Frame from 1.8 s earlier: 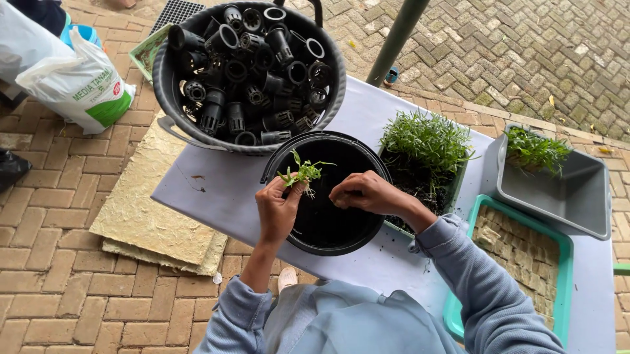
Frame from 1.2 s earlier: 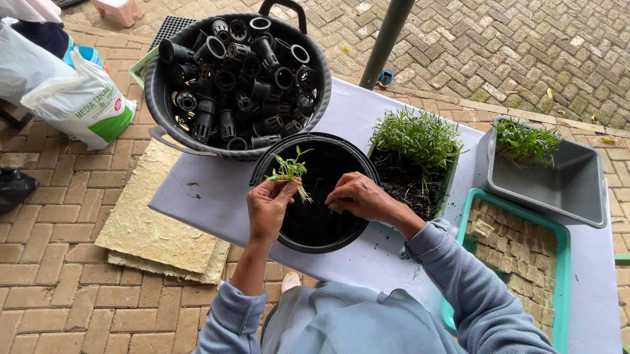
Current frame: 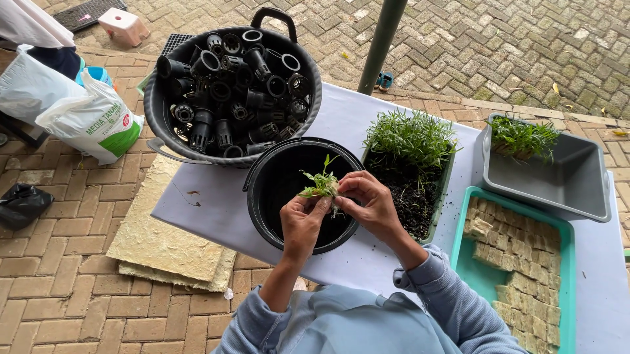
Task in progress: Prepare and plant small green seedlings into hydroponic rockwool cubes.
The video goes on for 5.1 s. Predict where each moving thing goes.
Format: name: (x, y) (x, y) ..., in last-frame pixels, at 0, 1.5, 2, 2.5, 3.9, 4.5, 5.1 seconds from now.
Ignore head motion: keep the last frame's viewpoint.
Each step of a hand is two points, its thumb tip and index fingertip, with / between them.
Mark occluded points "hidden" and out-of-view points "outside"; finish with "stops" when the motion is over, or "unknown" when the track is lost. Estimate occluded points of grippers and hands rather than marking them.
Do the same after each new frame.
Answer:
bunch of green seedlings: (322, 185) (324, 183) (331, 183) (343, 188) (349, 186) (356, 192) (370, 181)
rockwool cube: (336, 192) (350, 196) (352, 197) (362, 199) (351, 207) (357, 211) (356, 202)
left hand: (327, 196)/(329, 190) (336, 196)/(335, 190) (337, 195)/(337, 185) (344, 203)/(348, 192) (347, 203)/(349, 199) (351, 211)/(352, 195) (343, 213)/(344, 208)
right hand: (338, 200)/(339, 192) (356, 204)/(363, 193) (361, 213)/(365, 196) (386, 198)/(378, 195) (359, 223)/(355, 213) (363, 217)/(367, 191) (365, 204)/(358, 193)

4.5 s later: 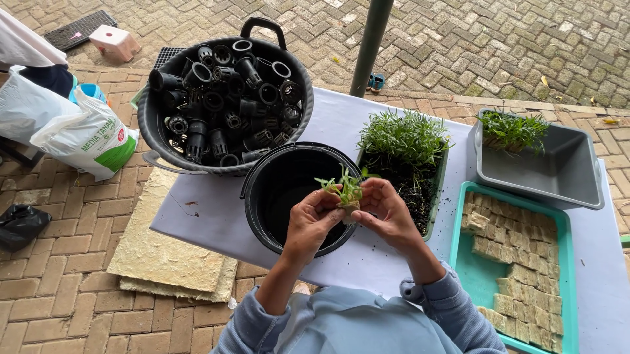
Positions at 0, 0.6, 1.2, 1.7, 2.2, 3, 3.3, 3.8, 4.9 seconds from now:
bunch of green seedlings: (348, 191) (361, 179) (358, 187) (363, 186) (415, 200) (540, 163) (531, 148) (501, 144) (508, 135)
rockwool cube: (349, 209) (348, 201) (340, 208) (347, 203) (399, 209) (522, 166) hidden hidden hidden
left hand: (344, 209)/(343, 194) (336, 212)/(337, 207) (333, 212)/(329, 204) (348, 222)/(342, 203) (398, 224)/(390, 216) (406, 237)/(396, 218) (376, 244)/(371, 230) (382, 242)/(380, 233) (392, 228)/(391, 236)
right hand: (355, 215)/(358, 189) (357, 202)/(349, 191) (345, 209)/(341, 198) (352, 204)/(349, 196) (398, 210)/(395, 204) (521, 165)/(525, 162) (517, 150)/(522, 150) (502, 154)/(505, 149) (517, 162)/(528, 154)

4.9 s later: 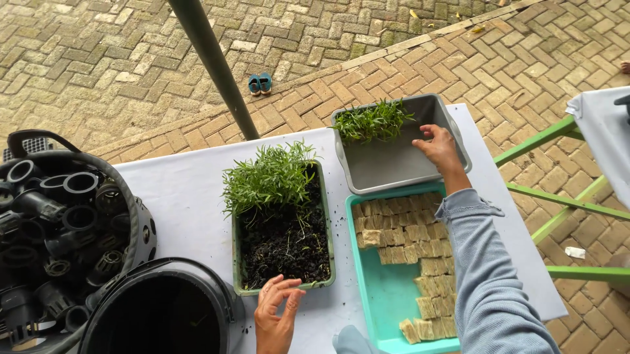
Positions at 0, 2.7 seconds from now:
bunch of green seedlings: (396, 117) (384, 126)
right hand: (414, 143)/(423, 129) (389, 135)/(391, 130)

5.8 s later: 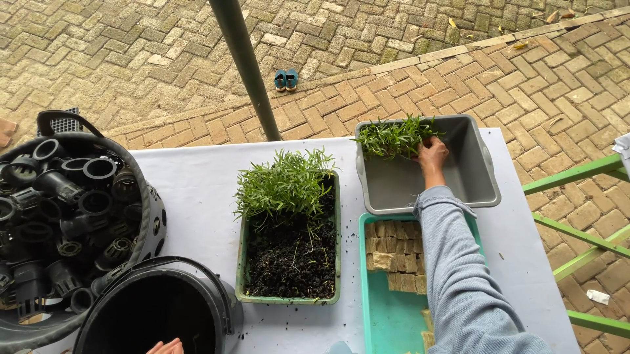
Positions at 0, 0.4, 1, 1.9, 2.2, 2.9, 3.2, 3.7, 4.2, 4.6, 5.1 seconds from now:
bunch of green seedlings: (419, 132) (417, 135) (415, 145) stops
small green seedling sprigs: hidden hidden hidden hidden (271, 224) (276, 251) (238, 266) (234, 259) stops
small green seedling: hidden hidden hidden hidden hidden hidden hidden hidden hidden (290, 218) (319, 227)
right hand: (418, 140)/(420, 142) (421, 152)/(425, 143) (434, 154)/(445, 142) (291, 212)/(286, 210) (278, 226)/(278, 223) (282, 256)/(279, 249) (272, 241)/(267, 231) (282, 205)/(286, 197) (287, 202)/(291, 198) (294, 209)/(295, 205) (316, 234)/(318, 230)

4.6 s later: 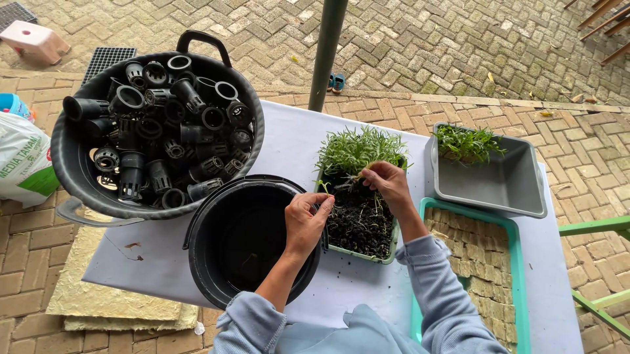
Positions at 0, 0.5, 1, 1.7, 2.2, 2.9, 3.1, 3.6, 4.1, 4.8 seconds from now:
small green seedling sprigs: (325, 188) (326, 189) (326, 189) (345, 200) (346, 206) (329, 184) (322, 182) (316, 180) (318, 180) (320, 186)
small green seedling: (358, 179) (375, 196) (380, 203) (364, 206) hidden hidden hidden hidden hidden hidden
left hand: (334, 199)/(332, 199) (334, 199)/(331, 199) (332, 199)/(330, 200) (345, 212)/(346, 207) (347, 217)/(349, 217) (328, 199)/(335, 199) (323, 195)/(330, 194) (316, 193)/(323, 192) (318, 194)/(326, 192) (319, 197)/(326, 197)
right hand: (366, 171)/(365, 170) (371, 201)/(372, 199) (375, 205)/(378, 202) (365, 211)/(360, 201) (354, 213)/(350, 205) (360, 173)/(357, 168) (343, 180)/(342, 176) (328, 174)/(329, 170) (361, 195)/(361, 191) (369, 206)/(370, 204)

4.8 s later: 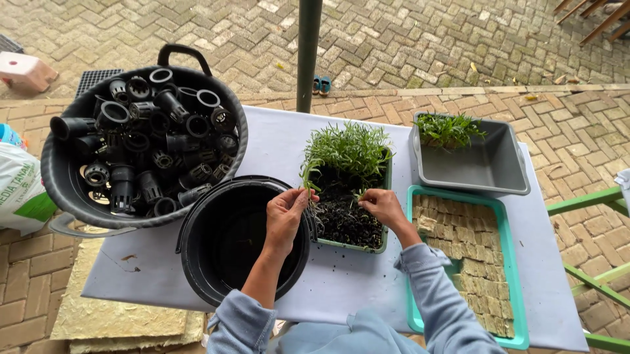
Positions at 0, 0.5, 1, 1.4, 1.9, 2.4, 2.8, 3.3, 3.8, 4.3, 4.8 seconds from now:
small green seedling sprigs: (308, 181) (312, 182) (317, 190) (320, 192) (325, 191) (302, 183) (303, 180) (304, 178) (308, 182) (310, 181) (314, 181)
small green seedling: (357, 198) (367, 189) (345, 190) (337, 187) hidden hidden hidden hidden hidden hidden hidden
small green seedling: hidden hidden hidden hidden hidden hidden hidden (337, 165) (351, 190) (354, 194) (344, 190)
left hand: (308, 192)/(315, 191) (313, 193)/(320, 191) (321, 198)/(330, 199) (323, 200)/(332, 202) (323, 203)/(331, 202) (307, 189)/(315, 188) (307, 188)/(315, 187) (309, 188)/(316, 187) (312, 192)/(320, 190) (313, 190)/(321, 188) (319, 193)/(326, 192)
right hand: (360, 200)/(361, 197) (364, 195)/(363, 191) (344, 198)/(338, 186) (330, 199)/(328, 189) (332, 195)/(329, 183) (328, 177)/(326, 171) (325, 163)/(325, 157) (339, 162)/(337, 159) (351, 186)/(348, 182) (355, 192)/(355, 189) (344, 191)/(338, 175)

